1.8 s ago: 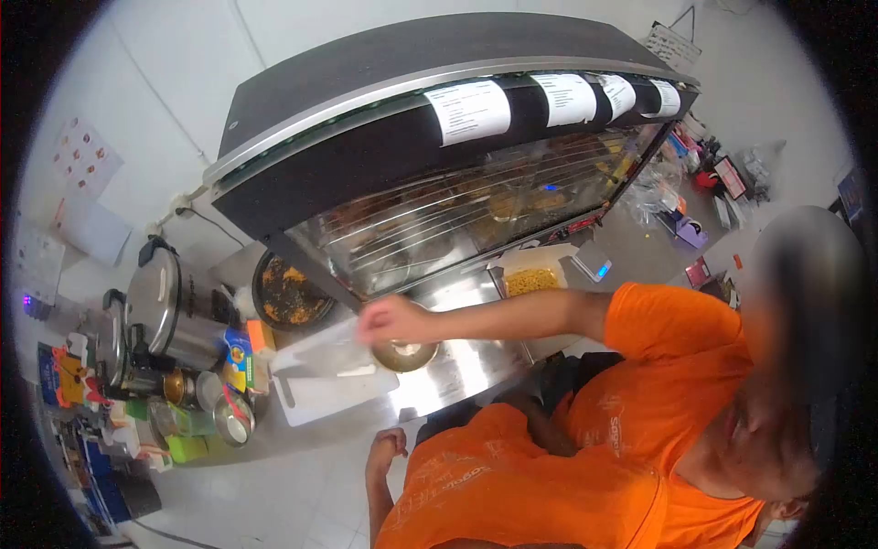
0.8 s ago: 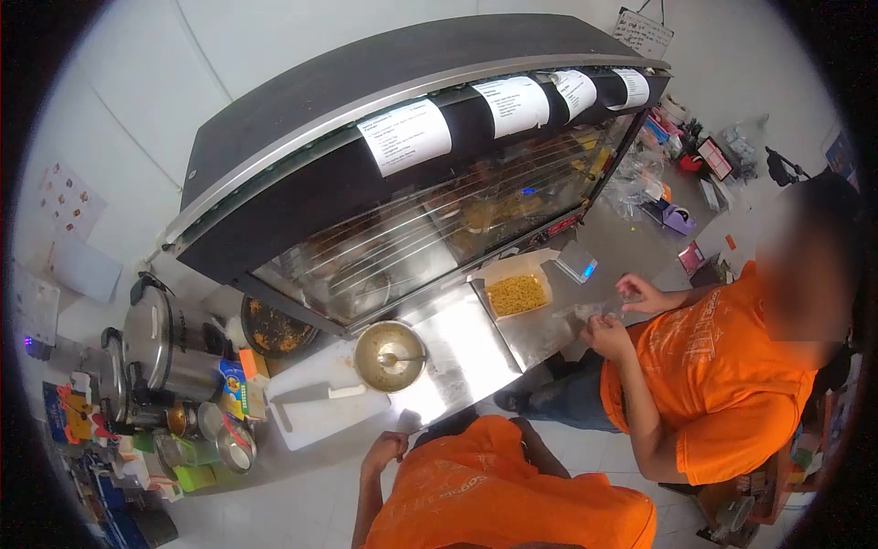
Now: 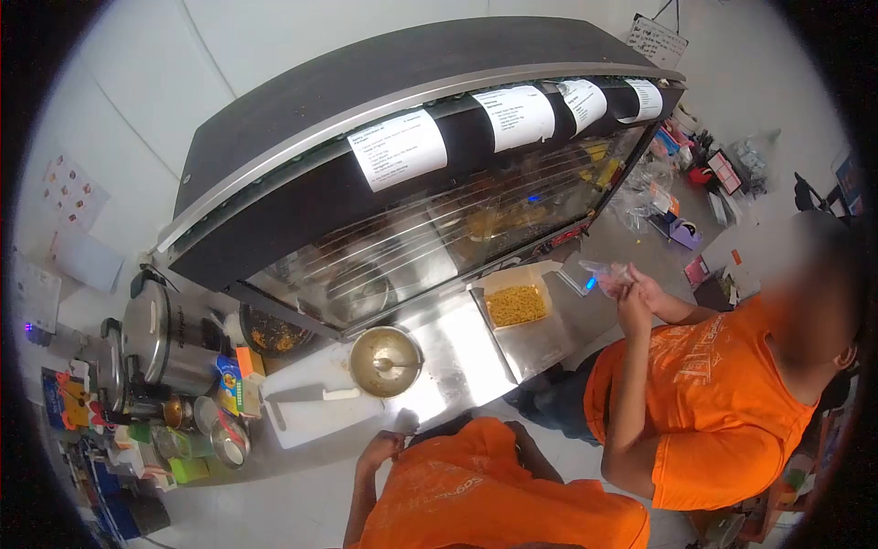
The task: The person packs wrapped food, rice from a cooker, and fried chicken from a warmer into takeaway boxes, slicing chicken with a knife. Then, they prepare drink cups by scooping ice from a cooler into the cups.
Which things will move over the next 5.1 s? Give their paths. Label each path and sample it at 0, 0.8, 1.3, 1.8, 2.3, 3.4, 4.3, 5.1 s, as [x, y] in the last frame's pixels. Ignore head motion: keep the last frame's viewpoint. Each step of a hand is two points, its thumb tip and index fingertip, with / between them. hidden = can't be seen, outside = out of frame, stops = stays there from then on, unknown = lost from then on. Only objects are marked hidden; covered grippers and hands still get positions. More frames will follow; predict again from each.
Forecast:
white order ticket: [399, 148] [399, 148] [399, 148] [399, 148] [399, 148] [402, 149] [406, 154] [362, 172]
left hand: [400, 446]/[396, 451] [406, 441]/[402, 447] [404, 361]/[397, 308] [400, 297]/[377, 201] [401, 294]/[377, 196] [325, 208]/[349, 142] [336, 207]/[359, 146] [304, 238]/[315, 170]
right hand: [636, 300]/[632, 288] [620, 306]/[622, 292] [605, 308]/[597, 307] [584, 321]/[584, 324] [615, 321]/[619, 310] [609, 315]/[616, 306] [543, 246]/[529, 244] [519, 322]/[513, 305]

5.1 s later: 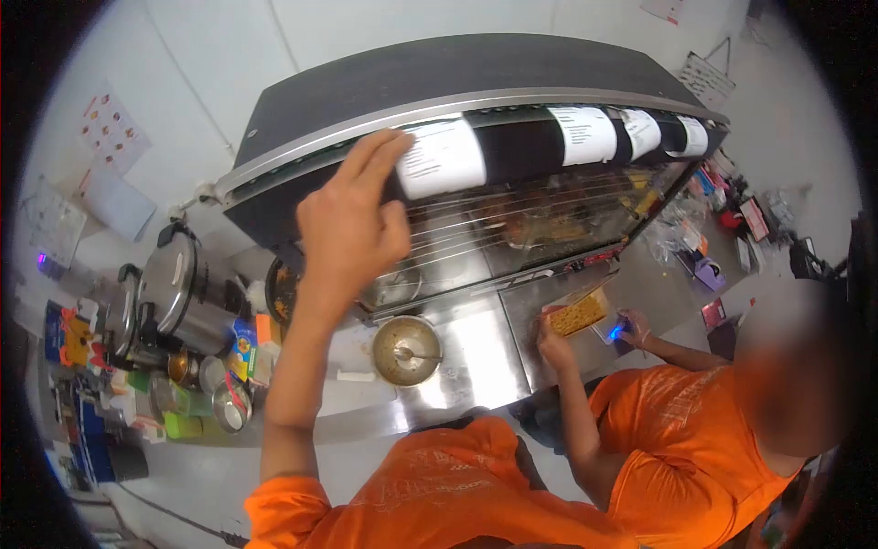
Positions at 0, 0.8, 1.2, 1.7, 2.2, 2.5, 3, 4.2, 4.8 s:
white order ticket: [442, 156] [329, 183] [321, 186] [301, 189] stops
white order ticket: [586, 135] [586, 135] [586, 135] [586, 135] [586, 135] [586, 135] [602, 143] [624, 357] [624, 357]
left hand: [383, 205]/[408, 144] [281, 250]/[302, 170] [276, 246]/[295, 172] [265, 252]/[278, 179] [428, 206]/[468, 140] [535, 173]/[567, 125] [606, 161]/[632, 131] [652, 98]/[662, 96] [630, 135]/[627, 122]
right hand: [542, 332]/[540, 315] [634, 268]/[625, 241] [564, 239]/[586, 216] [602, 237]/[609, 211] [605, 261]/[577, 242] [611, 335]/[584, 320] [601, 385]/[588, 376] [663, 180]/[675, 155] [569, 187]/[540, 195]

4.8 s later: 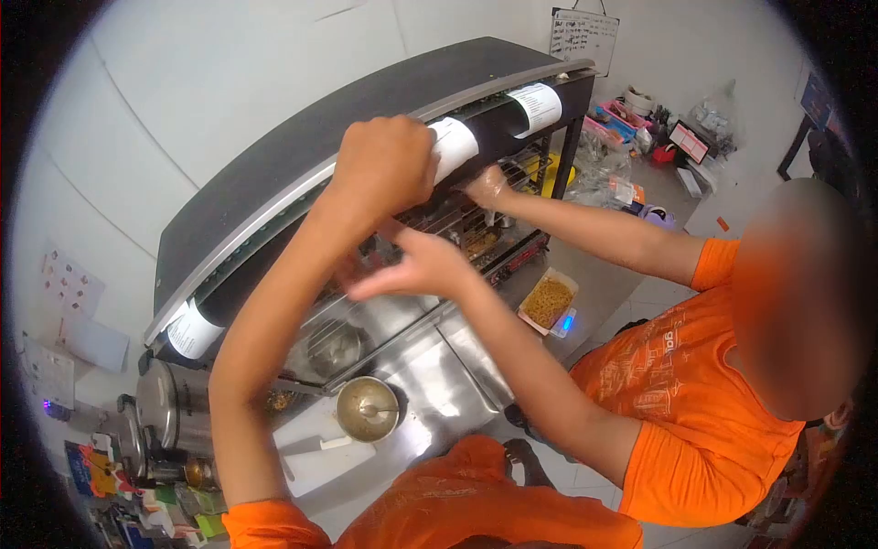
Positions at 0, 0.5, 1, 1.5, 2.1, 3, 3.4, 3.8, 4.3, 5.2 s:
short white order ticket: [453, 144] [439, 149] [375, 182] [291, 240] [253, 272] [242, 281] stops
long white order ticket: [536, 107] [536, 107] [531, 113] [454, 146] [287, 257] [282, 256] [296, 249] [301, 262] [304, 256] [307, 255]
left hand: [423, 158]/[422, 144] [412, 160]/[407, 141] [334, 216]/[342, 176] [249, 295]/[251, 243] [215, 327]/[210, 280] [216, 355]/[198, 308] [305, 430]/[298, 405] [360, 499]/[359, 490] [385, 532]/[385, 526] [399, 543]/[396, 538]
right hand: [407, 230]/[377, 253] [455, 314]/[451, 307] [557, 108]/[546, 90] [484, 145]/[454, 121] [328, 244]/[283, 238] [321, 232]/[286, 222] [317, 261]/[318, 252] [317, 259]/[315, 248] [325, 254]/[324, 243] [333, 256]/[331, 245]

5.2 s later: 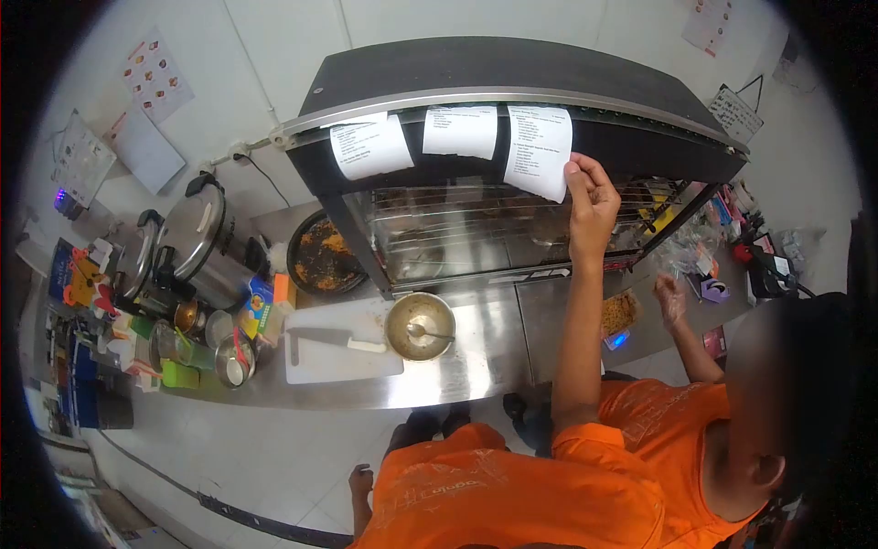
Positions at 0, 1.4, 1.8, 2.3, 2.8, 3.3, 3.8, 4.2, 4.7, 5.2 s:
left hand: [370, 472]/[369, 465] [254, 476]/[255, 476] [211, 476]/[213, 476] [156, 425]/[154, 423] [120, 368]/[122, 364] stops
right hand: [572, 166]/[567, 157] [207, 392]/[209, 394] [128, 381]/[131, 384] [112, 366]/[116, 364] [122, 369]/[126, 369] stops

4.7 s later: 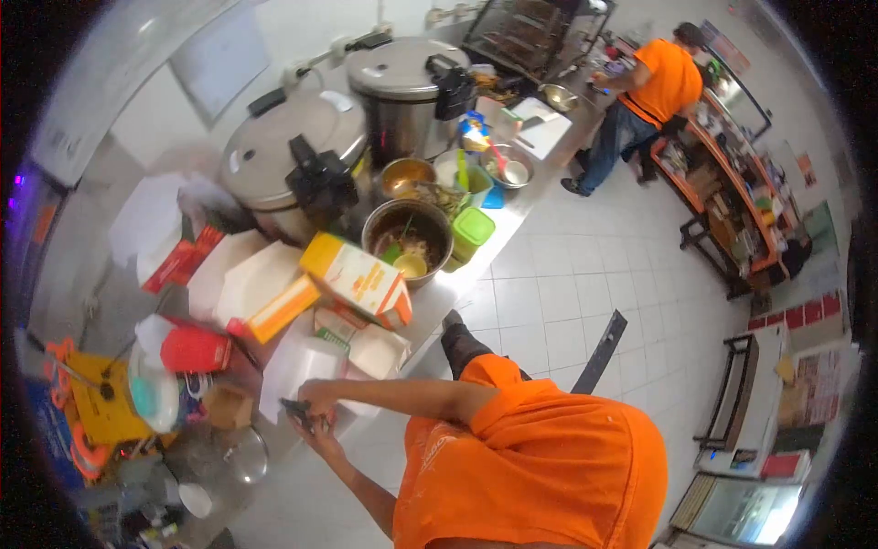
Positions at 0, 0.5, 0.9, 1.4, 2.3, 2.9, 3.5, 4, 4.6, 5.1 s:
green and red takeaway box: [302, 375] [306, 373] [296, 370] [349, 346] [620, 178] [602, 106] [603, 81] [599, 77] [595, 77] [582, 70]
left hand: [312, 416]/[292, 410] [314, 412]/[303, 405] [320, 406]/[307, 399] [335, 347]/[301, 348] [631, 187]/[624, 151] [615, 106]/[608, 85] [619, 79]/[605, 64] [616, 75]/[603, 61] stops
right hand: [311, 418]/[309, 410] [311, 423]/[306, 412] [305, 413]/[301, 402] [465, 322]/[438, 317] [626, 165]/[615, 176] [608, 102]/[595, 106] [608, 78]/[596, 80] [603, 76]/[596, 76] [607, 67]/[605, 66] [600, 64]/[597, 68]

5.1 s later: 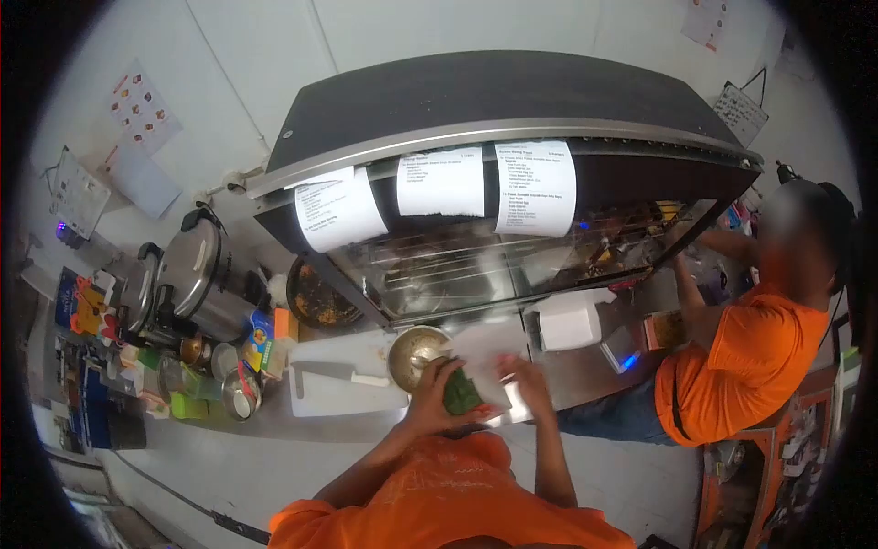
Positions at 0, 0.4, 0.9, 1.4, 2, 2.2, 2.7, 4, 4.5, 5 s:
green and red takeaway box: [491, 377] [532, 387] [541, 388] [578, 362] [578, 362] [578, 362] hidden hidden hidden hidden
green and red takeaway box: [462, 393] [507, 401] [505, 403] [521, 371] [513, 333] [504, 330] [504, 330] hidden hidden hidden
steel rice cooker lid: [189, 264] [189, 264] [189, 264] [189, 264] [189, 264] [189, 264] [189, 264] [170, 223] [185, 208] [181, 217]
left hand: [477, 413]/[465, 363] [512, 425]/[518, 379] [516, 423]/[517, 376] [511, 396]/[503, 367] [497, 359]/[480, 338] [490, 389]/[483, 359] [248, 421]/[250, 419] [102, 249]/[110, 228] [119, 237]/[131, 208] [118, 251]/[124, 222]
right hand: [511, 362]/[503, 363] [542, 387]/[532, 391] [561, 391]/[550, 393] [556, 378]/[556, 377] [548, 358]/[551, 358] [548, 369]/[556, 363] [305, 421]/[308, 422] [202, 311]/[205, 290] [188, 309]/[186, 287] [201, 300]/[205, 283]

